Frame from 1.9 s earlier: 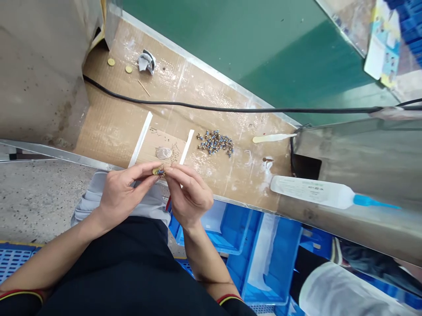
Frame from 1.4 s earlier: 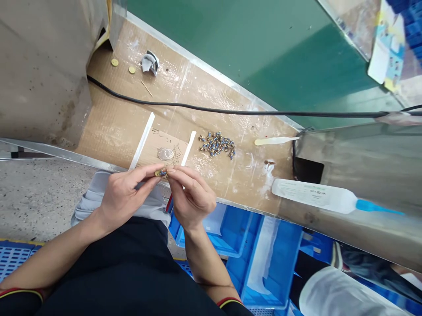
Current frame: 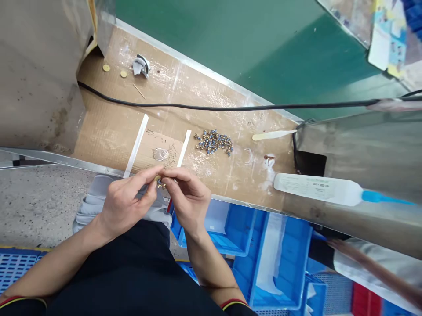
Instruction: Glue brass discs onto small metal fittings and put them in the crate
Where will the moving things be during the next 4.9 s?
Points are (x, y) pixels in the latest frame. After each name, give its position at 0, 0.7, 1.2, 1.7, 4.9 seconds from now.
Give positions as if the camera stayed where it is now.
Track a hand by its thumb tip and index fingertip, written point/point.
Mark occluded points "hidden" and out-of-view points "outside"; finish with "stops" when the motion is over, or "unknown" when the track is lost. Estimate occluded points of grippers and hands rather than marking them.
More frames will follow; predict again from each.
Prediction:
brass disc: (158, 178) (173, 186) (220, 205) hidden hidden
small metal fitting: (162, 184) (174, 192) hidden hidden hidden
left hand: (152, 180)/(163, 169) (166, 187)/(177, 173) (207, 226)/(206, 193) (186, 216)/(187, 190) unknown
right hand: (166, 178)/(163, 175) (177, 186)/(176, 185) (222, 207)/(221, 202) (228, 190)/(228, 192) (182, 158)/(179, 155)

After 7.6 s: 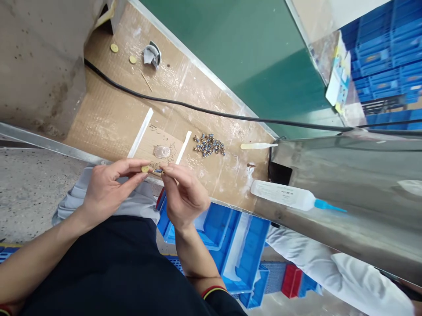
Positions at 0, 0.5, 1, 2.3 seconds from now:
brass disc: (146, 169) (140, 174) (142, 176) (147, 180)
small metal fitting: (158, 170) (177, 170) (169, 174) (152, 180)
left hand: (151, 173)/(150, 164) (144, 176)/(142, 173) (151, 178)/(150, 170) (148, 184)/(157, 171)
right hand: (166, 174)/(164, 170) (181, 171)/(182, 167) (174, 175)/(173, 171) (159, 185)/(156, 183)

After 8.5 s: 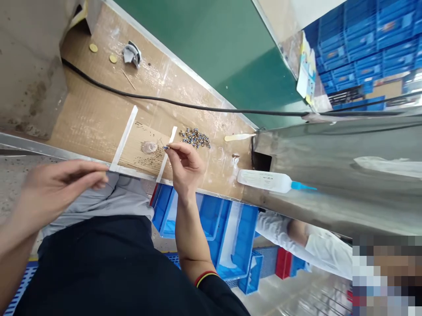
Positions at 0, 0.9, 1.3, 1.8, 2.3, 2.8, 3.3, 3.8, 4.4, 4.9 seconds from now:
brass disc: hidden (113, 158) (113, 158) (115, 159) (115, 158) (114, 158) (116, 158) (133, 167) (133, 169) (132, 172)
small metal fitting: (166, 147) (156, 148) (156, 147) (157, 144) (158, 145) (158, 144) (159, 143) (140, 166) (136, 168) (134, 171)
left hand: (111, 170)/(108, 163) (118, 161)/(119, 154) (118, 162)/(119, 154) (118, 161)/(119, 154) (118, 162)/(120, 154) (119, 161)/(120, 153) (124, 161)/(121, 153) (137, 171)/(140, 160) (134, 173)/(141, 161) (132, 176)/(143, 162)
right hand: (170, 150)/(169, 148) (163, 152)/(155, 150) (164, 151)/(156, 149) (165, 146)/(158, 145) (166, 147)/(158, 145) (166, 145)/(160, 143) (169, 145)/(161, 142) (149, 168)/(143, 166) (145, 171)/(137, 166) (144, 178)/(135, 172)

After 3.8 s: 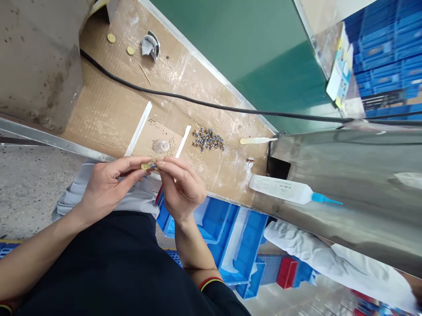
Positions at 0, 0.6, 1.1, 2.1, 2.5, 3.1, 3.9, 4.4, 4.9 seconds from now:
brass disc: (145, 166) (144, 167) (144, 171) (146, 178) (147, 180) (151, 182) (177, 185) (199, 202) hidden
small metal fitting: (153, 166) (149, 167) (147, 171) (148, 181) (150, 185) (153, 186) (172, 181) (202, 204) hidden
left hand: (148, 170)/(152, 159) (145, 171)/(153, 160) (143, 175)/(156, 161) (143, 181)/(153, 175) (145, 181)/(155, 176) (146, 182)/(168, 165) (177, 187)/(176, 166) (204, 204)/(192, 179) (194, 202)/(182, 181)
right hand: (162, 168)/(156, 166) (157, 171)/(151, 166) (156, 178)/(149, 172) unknown

